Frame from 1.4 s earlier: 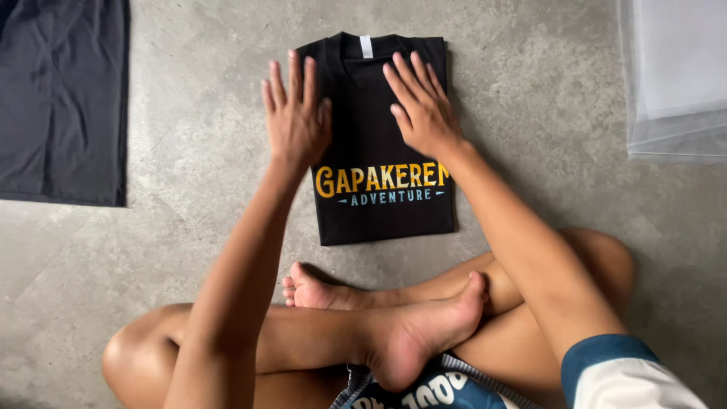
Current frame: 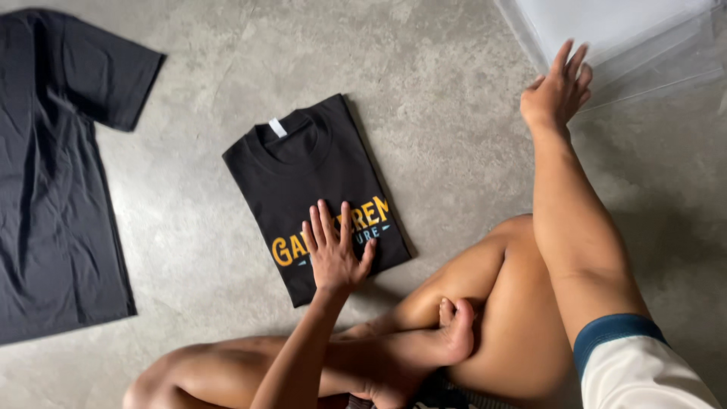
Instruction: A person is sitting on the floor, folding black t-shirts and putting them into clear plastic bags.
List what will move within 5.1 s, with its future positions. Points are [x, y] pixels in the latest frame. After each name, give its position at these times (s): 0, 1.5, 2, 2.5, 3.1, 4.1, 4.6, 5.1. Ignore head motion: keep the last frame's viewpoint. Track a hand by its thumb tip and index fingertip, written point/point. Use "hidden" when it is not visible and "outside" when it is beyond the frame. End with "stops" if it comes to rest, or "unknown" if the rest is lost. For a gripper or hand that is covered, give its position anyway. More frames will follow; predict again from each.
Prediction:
clear plastic zip bag: [630, 48] [299, 209] [312, 209] [312, 214] [337, 213] [341, 186] [334, 169] [317, 154]
stack of clear plastic bags: [608, 28] [608, 28] [608, 28] [608, 28] [608, 28] [608, 28] [609, 63] [593, 51]
left hand: [376, 247]/[346, 210] [301, 261]/[290, 245] [292, 259]/[282, 257] [300, 259]/[284, 247] [333, 259]/[327, 253] [324, 257]/[307, 231] [325, 244]/[293, 227] [318, 238]/[284, 225]
right hand: [547, 84]/[572, 47] [378, 256]/[371, 240] [319, 261]/[320, 260] [308, 265]/[312, 264] [307, 254]/[310, 254] [475, 115]/[476, 98] [563, 90]/[601, 85] [548, 54]/[583, 41]

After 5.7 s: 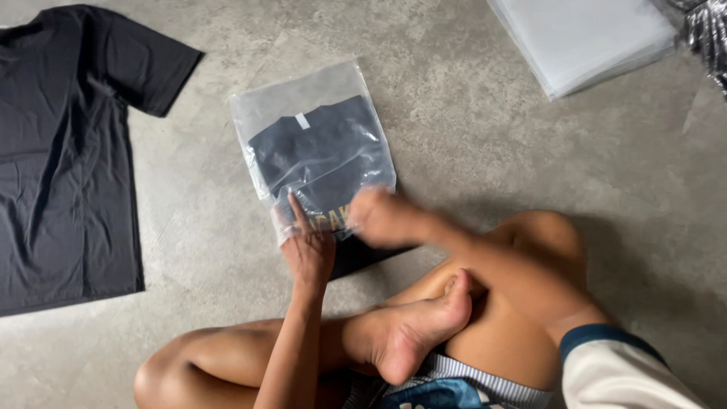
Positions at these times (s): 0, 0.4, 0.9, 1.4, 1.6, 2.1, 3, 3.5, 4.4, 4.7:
folded black t-shirt with yellow print: [324, 182] [324, 182] [324, 182] [324, 182] [324, 182] [324, 182] [333, 184] [345, 188] [372, 193] [374, 197]
clear plastic zip bag: [314, 150] [296, 153] [274, 158] [274, 156] [279, 152] [282, 150] [245, 162] stops
left hand: [324, 233]/[288, 199] [325, 239]/[299, 218] [310, 242]/[280, 229] [304, 239]/[267, 228] [324, 234]/[310, 206] [325, 230]/[310, 216] [335, 265]/[291, 261] [326, 254]/[313, 255] [415, 260]/[407, 246] [320, 161]/[295, 138]
right hand: [359, 231]/[355, 228] [356, 245]/[343, 215] [336, 230]/[334, 196] [338, 226]/[337, 193] [342, 228]/[335, 196] [353, 212]/[356, 175] [381, 195]/[391, 188] [388, 199]/[402, 192] [372, 194]/[383, 182] [378, 197]/[378, 177]

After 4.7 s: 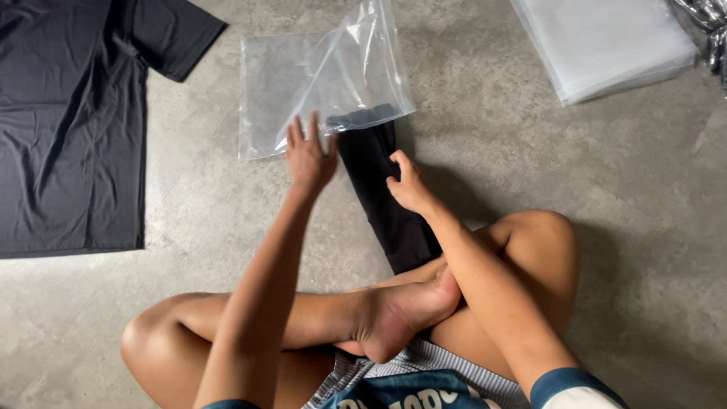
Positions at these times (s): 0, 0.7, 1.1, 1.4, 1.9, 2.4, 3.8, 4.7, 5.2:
folded black t-shirt with yellow print: [384, 187] [424, 182] [422, 182] [421, 181] [422, 180] [425, 181] [304, 232] [338, 202] [347, 202]
clear plastic zip bag: [325, 85] [254, 122] [266, 136] [263, 137] [249, 133] [250, 132] [215, 132] [349, 154] [366, 161]
left hand: [338, 140]/[316, 115] [303, 189]/[282, 165] [297, 196]/[285, 200] [337, 200]/[309, 182] [330, 213]/[310, 193] [332, 208]/[309, 196] [244, 175]/[235, 171] [317, 200]/[279, 187] [351, 198]/[342, 186]
right hand: [389, 185]/[391, 166] [436, 176]/[450, 155] [430, 176]/[442, 156] [429, 163]/[445, 156] [430, 162]/[444, 151] [438, 158]/[447, 148] [323, 240]/[302, 239] [348, 202]/[344, 186] [348, 166]/[358, 156]

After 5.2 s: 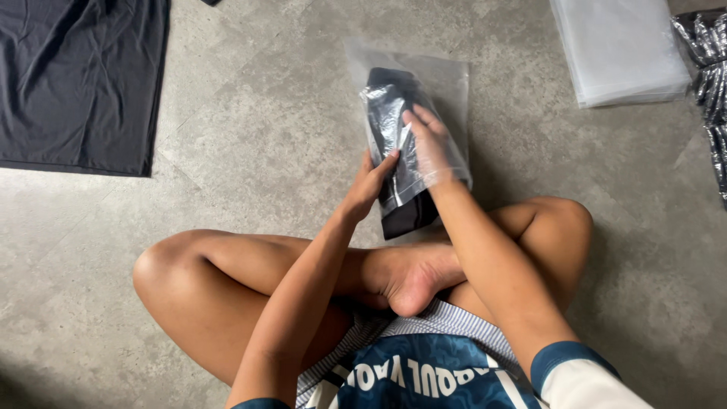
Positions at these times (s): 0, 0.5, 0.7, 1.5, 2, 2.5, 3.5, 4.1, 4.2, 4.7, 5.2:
folded black t-shirt with yellow print: [398, 153] [397, 129] [401, 136] [405, 140] [409, 128] [407, 132] [398, 128] [396, 129] [397, 129] [392, 127] [397, 122]
clear plastic zip bag: [411, 119] [404, 122] [401, 125] [414, 126] [410, 123] [406, 128] stops
left hand: [416, 144]/[391, 138] [374, 158]/[348, 143] [359, 148]/[356, 146] [365, 162]/[342, 152] [365, 177]/[353, 159] [366, 176]/[355, 169] [339, 162]/[340, 179] [362, 185]/[331, 176] [362, 185]/[331, 172] [394, 228]/[395, 220] [408, 154]/[376, 119]
right hand: [402, 118]/[408, 112] [405, 125]/[407, 112] [408, 138]/[411, 122] [398, 165]/[415, 158] [410, 155]/[440, 145] [390, 161]/[408, 153] [364, 181]/[351, 169] [356, 178]/[350, 154] [355, 181]/[349, 152] [380, 151]/[388, 123] [409, 158]/[419, 135]

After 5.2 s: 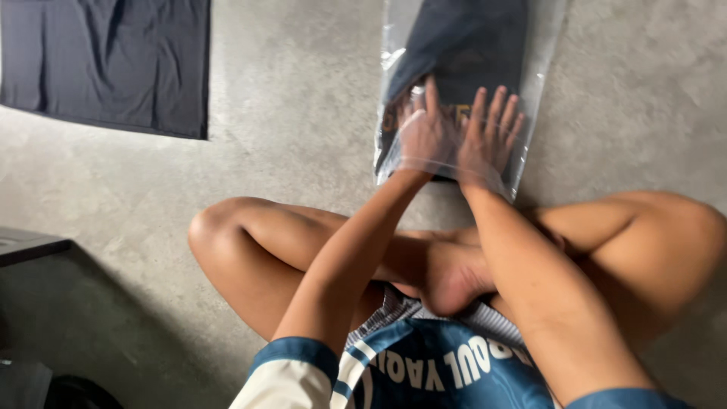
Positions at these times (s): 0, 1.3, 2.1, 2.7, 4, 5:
folded black t-shirt with yellow print: [457, 80] [451, 58] [450, 53] [433, 55] [444, 62] [467, 40]
clear plastic zip bag: [463, 91] [457, 68] [448, 65] [437, 68] [445, 68] [463, 41]
left hand: [465, 122]/[428, 77] [445, 45]/[441, 10] [459, 29]/outside [429, 101]/[411, 72] [372, 13]/[358, 21] [436, 16]/outside
right hand: [468, 125]/[484, 96] [462, 107]/[481, 74] [418, 111]/[460, 87] [430, 94]/[454, 53] [433, 91]/[457, 82] [444, 79]/[472, 43]

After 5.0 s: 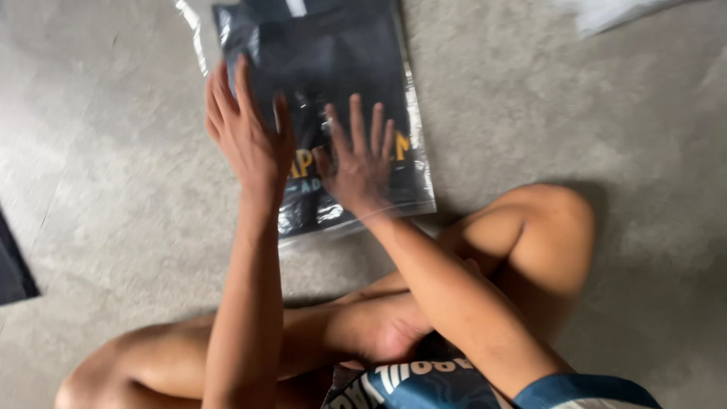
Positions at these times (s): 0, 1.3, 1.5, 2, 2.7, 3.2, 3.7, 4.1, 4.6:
folded black t-shirt with yellow print: [324, 114] [376, 110] [406, 102] [423, 93] [405, 101] [373, 112] [374, 108] [378, 101] [384, 99]
clear plastic zip bag: [320, 116] [371, 112] [401, 104] [420, 95] [402, 104] [377, 114] [374, 111] [375, 104] [380, 102]
left hand: [279, 99]/[243, 64] [347, 173]/[323, 182] [318, 45]/[278, 12] [332, 30]/[330, 11] [342, 29]/[315, 26] [317, 44]/[285, 35] [240, 59]/[236, 64] [342, 206]/[349, 194] [435, 219]/[431, 189]
right hand: [315, 155]/[330, 113] [462, 132]/[463, 133] [487, 114]/[502, 112] [514, 121]/[525, 110] [493, 125]/[506, 121] [467, 120]/[482, 121] [493, 102]/[504, 111] [437, 180]/[443, 201] [430, 166]/[434, 182]

